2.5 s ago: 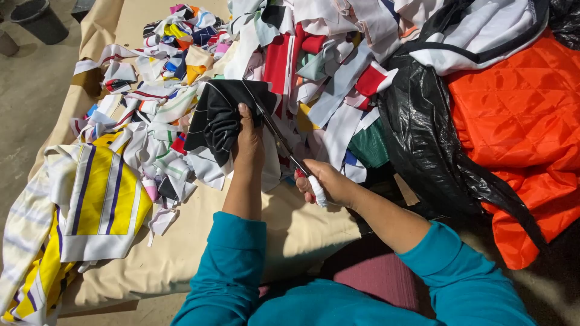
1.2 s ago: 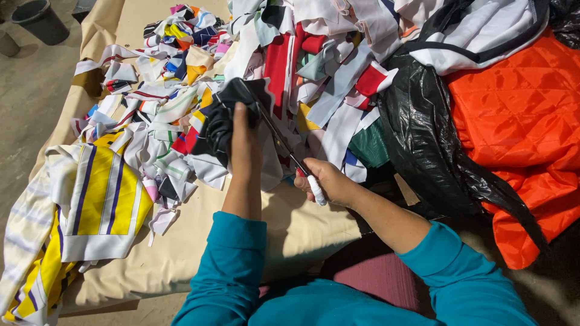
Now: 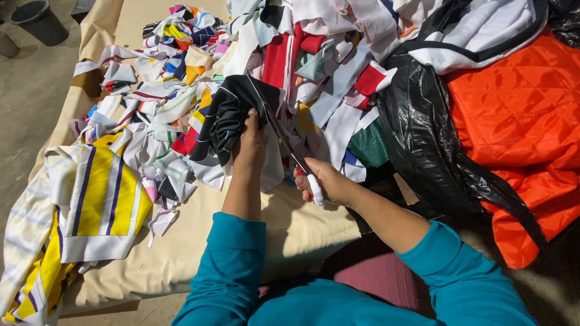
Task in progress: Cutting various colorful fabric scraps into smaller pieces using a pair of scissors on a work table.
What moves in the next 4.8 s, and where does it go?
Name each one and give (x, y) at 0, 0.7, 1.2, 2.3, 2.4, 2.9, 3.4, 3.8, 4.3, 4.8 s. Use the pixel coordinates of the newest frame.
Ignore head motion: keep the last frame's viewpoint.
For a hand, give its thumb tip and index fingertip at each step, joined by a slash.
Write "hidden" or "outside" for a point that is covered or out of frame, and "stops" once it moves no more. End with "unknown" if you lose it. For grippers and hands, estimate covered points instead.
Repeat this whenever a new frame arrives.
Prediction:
large scissors with red and white-wrapped handles: (285, 143) (277, 153) (281, 147) (274, 155) (274, 155) (280, 149) stops
black fabric with white pinstripes: (230, 116) (226, 119) (226, 118) (223, 121) (216, 119) (223, 120) stops
left hand: (250, 107)/(255, 107) (220, 100)/(232, 95) (242, 99)/(248, 92) (214, 101)/(228, 95) (209, 100)/(223, 91) (228, 112)/(237, 100) (233, 111)/(229, 102) (234, 112)/(237, 105) (234, 113)/(231, 103) (225, 108)/(229, 98)
right hand: (290, 176)/(296, 179) (289, 190)/(297, 184) (291, 178)/(291, 184) (288, 193)/(296, 189) (288, 192)/(295, 189) (285, 183)/(288, 188) (285, 181)/(291, 185) (288, 180)/(293, 183) (287, 184)/(291, 185) (289, 182)/(294, 181)

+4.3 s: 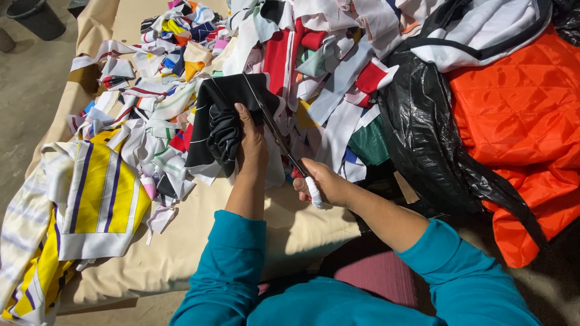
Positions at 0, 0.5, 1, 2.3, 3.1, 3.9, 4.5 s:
black fabric with white pinstripes: (227, 118) (226, 117) (210, 113) (230, 118) (231, 115) (218, 113) (227, 115)
left hand: (234, 111)/(230, 101) (225, 105)/(229, 95) (220, 99)/(226, 89) (245, 102)/(247, 91) (247, 103)/(247, 93) (229, 100)/(236, 98) (257, 107)/(259, 101)

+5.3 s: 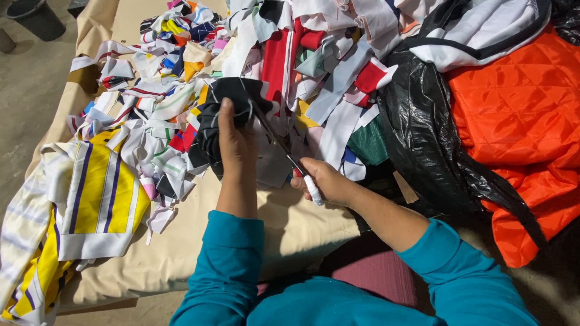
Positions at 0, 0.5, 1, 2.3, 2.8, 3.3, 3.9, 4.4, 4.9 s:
large scissors with red and white-wrapped handles: (279, 143) (282, 145) (282, 142) (274, 133) (274, 136) stops
black fabric with white pinstripes: (223, 120) (229, 117) (231, 118) (222, 107) (227, 112) (219, 115) (224, 114) (220, 115) (219, 114)
left hand: (222, 100)/(236, 94) (254, 99)/(256, 86) (255, 110)/(252, 98) (223, 83)/(227, 72) (243, 102)/(256, 91) (226, 104)/(244, 96) (232, 104)/(249, 104) (225, 92)/(238, 90) (234, 95)/(239, 87)
right hand: (288, 181)/(296, 180) (288, 180)/(292, 183) (289, 179)/(293, 178) (282, 166)/(293, 162) (283, 169)/(289, 173) (281, 169)/(287, 175) (279, 167)/(286, 172) (279, 173)/(290, 175) (282, 172)/(287, 177)

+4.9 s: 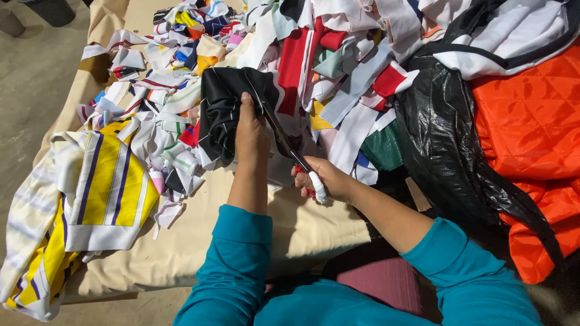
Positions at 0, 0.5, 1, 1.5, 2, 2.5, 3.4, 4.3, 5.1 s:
black fabric with white pinstripes: (230, 110) (237, 112) (236, 113) (228, 110) (237, 110) (239, 111) (212, 109) (230, 110) (239, 110)
left hand: (246, 92)/(252, 85) (257, 97)/(266, 99) (255, 105)/(260, 99) (248, 90)/(251, 87) (270, 113)/(260, 101) (271, 120)/(264, 103) (227, 87)/(235, 78) (237, 88)/(247, 79) (250, 90)/(259, 82)
right hand: (291, 172)/(295, 177) (292, 171)/(297, 174) (291, 174)/(298, 176) (289, 173)/(292, 181) (292, 169)/(296, 174) (290, 174)/(299, 176) (287, 183)/(293, 178) (290, 171)/(292, 178) (293, 165)/(298, 172)

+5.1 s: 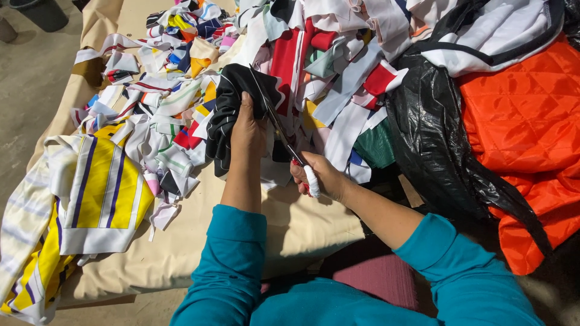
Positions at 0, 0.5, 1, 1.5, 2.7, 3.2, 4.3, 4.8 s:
large scissors with red and white-wrapped handles: (283, 135) (275, 144) (281, 140) (280, 140) (272, 144) (283, 138) (275, 144) (275, 142)
black fabric with white pinstripes: (233, 112) (225, 115) (238, 114) (236, 115) (223, 114) (238, 114) (224, 118) (217, 106)
left hand: (244, 92)/(253, 84) (234, 90)/(245, 83) (249, 101)/(265, 94) (247, 81)/(266, 91) (223, 89)/(234, 88) (252, 95)/(266, 89) (204, 86)/(229, 83) (212, 93)/(230, 77)
right hand: (288, 165)/(293, 172) (282, 180)/(290, 179) (284, 169)/(286, 177) (283, 172)/(289, 175) (280, 181)/(287, 181) (289, 169)/(286, 173) (282, 182)/(290, 174) (281, 174)/(282, 176)

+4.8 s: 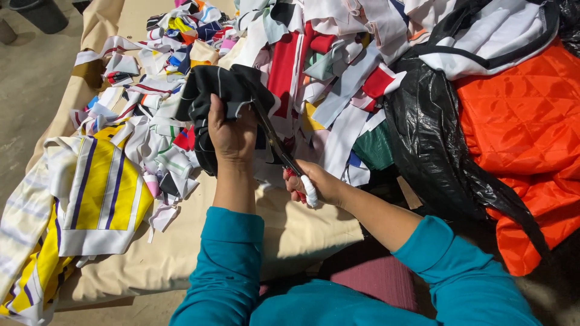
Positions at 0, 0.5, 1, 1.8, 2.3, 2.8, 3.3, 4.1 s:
black fabric with white pinstripes: (217, 109) (235, 118) (223, 116) (236, 122) (237, 122) (234, 122) (226, 124) (239, 124)
left hand: (213, 95)/(230, 79) (247, 96)/(251, 98) (219, 93)/(232, 84) (243, 99)/(260, 88) (247, 98)/(269, 87) (233, 96)/(251, 84) (224, 94)/(241, 96) (251, 99)/(269, 97)
right hand: (281, 176)/(283, 179) (287, 163)/(289, 170) (279, 186)/(285, 183) (285, 168)/(285, 174) (283, 166)/(286, 175) (282, 175)/(291, 176) (279, 178)/(285, 181) (287, 169)/(291, 175)

